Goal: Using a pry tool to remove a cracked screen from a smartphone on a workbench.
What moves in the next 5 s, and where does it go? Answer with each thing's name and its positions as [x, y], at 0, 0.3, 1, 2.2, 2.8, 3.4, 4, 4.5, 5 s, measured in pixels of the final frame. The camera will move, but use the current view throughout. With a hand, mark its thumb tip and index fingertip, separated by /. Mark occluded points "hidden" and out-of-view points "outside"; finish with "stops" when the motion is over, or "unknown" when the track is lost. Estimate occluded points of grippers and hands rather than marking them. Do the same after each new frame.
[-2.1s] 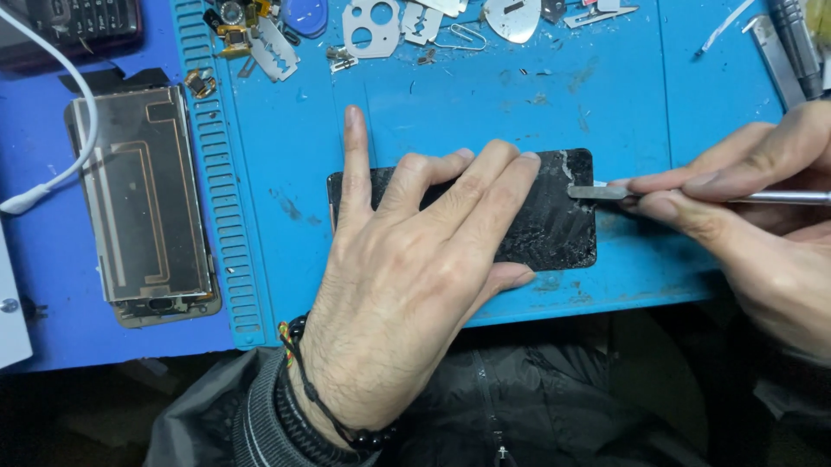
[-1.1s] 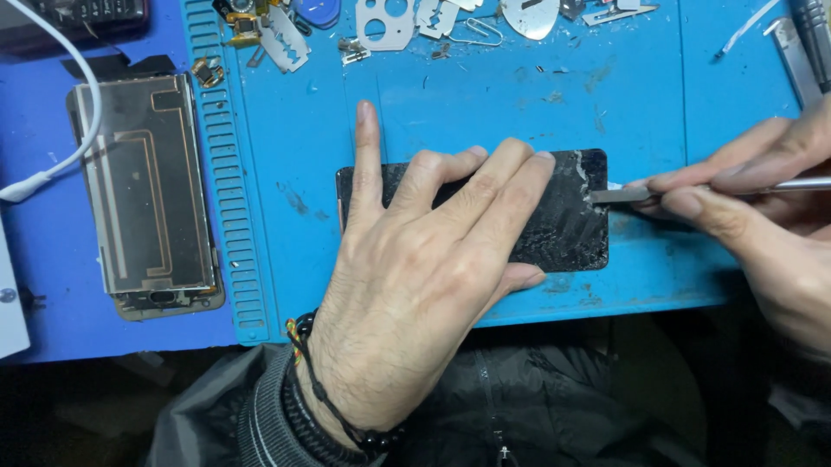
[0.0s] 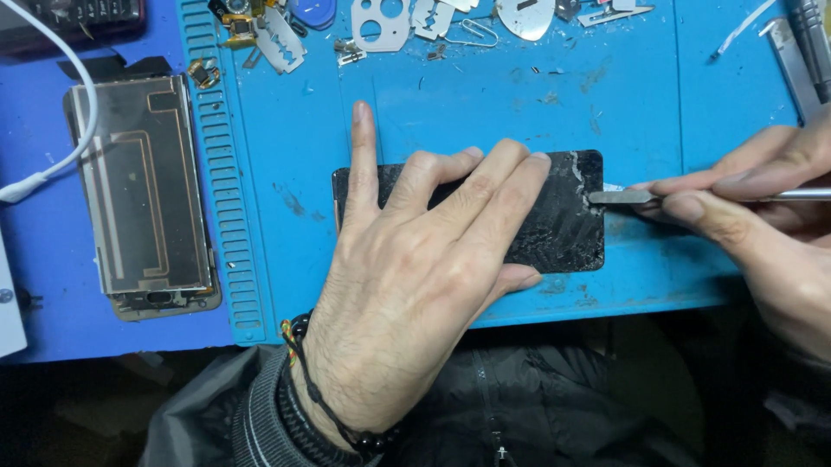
right hand: [687, 199]/[705, 197] [679, 197]/[706, 199] [673, 197]/[683, 204] [676, 197]/[691, 206] [670, 199]/[678, 206] [683, 206]/[718, 194] [704, 201]/[735, 193] [685, 204]/[721, 194] [676, 203]/[705, 202]

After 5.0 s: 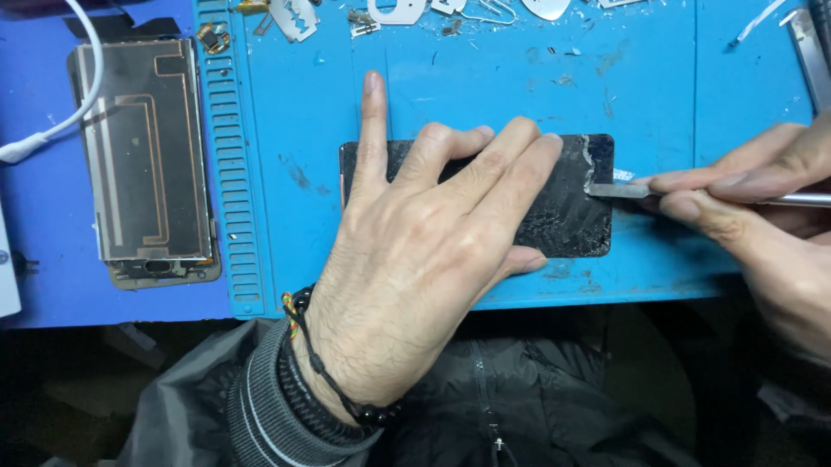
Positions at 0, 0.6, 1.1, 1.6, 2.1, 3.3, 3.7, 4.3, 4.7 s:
right hand: [683, 195]/[712, 194] [689, 191]/[706, 194] [693, 201]/[735, 178] [682, 195]/[683, 188] [690, 196]/[734, 163] [691, 190]/[717, 172] [679, 189]/[687, 199] [683, 195]/[720, 169] [683, 189]/[698, 196]

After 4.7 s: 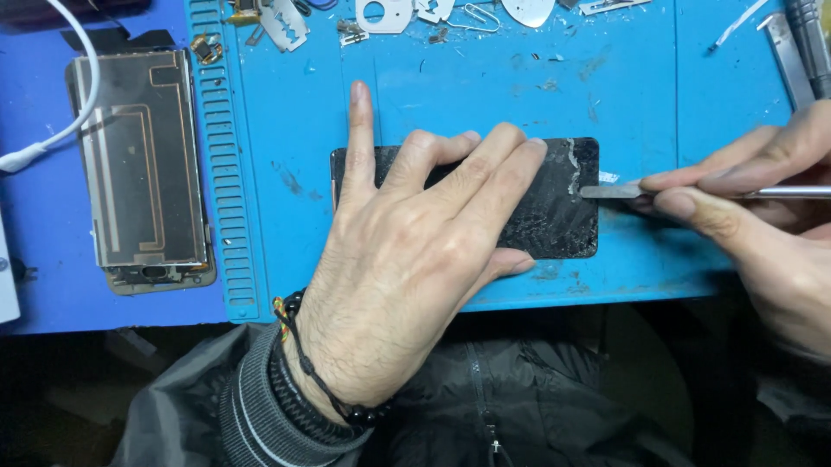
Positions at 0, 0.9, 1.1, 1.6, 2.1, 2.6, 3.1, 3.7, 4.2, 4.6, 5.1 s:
metal pry tool with flat blade: [734, 193] [729, 97] [720, 105] [713, 119] [723, 114] [728, 112] [725, 109] [723, 113] [720, 121] [728, 115] [723, 112]
right hand: [671, 190]/[685, 197] [704, 113]/[750, 23] [692, 117]/[738, 54] [667, 141]/[711, 95] [672, 134]/[726, 85] [667, 145]/[728, 92] [671, 138]/[725, 90] [670, 141]/[728, 90] [677, 141]/[736, 89] [679, 137]/[743, 83] [677, 131]/[741, 76]

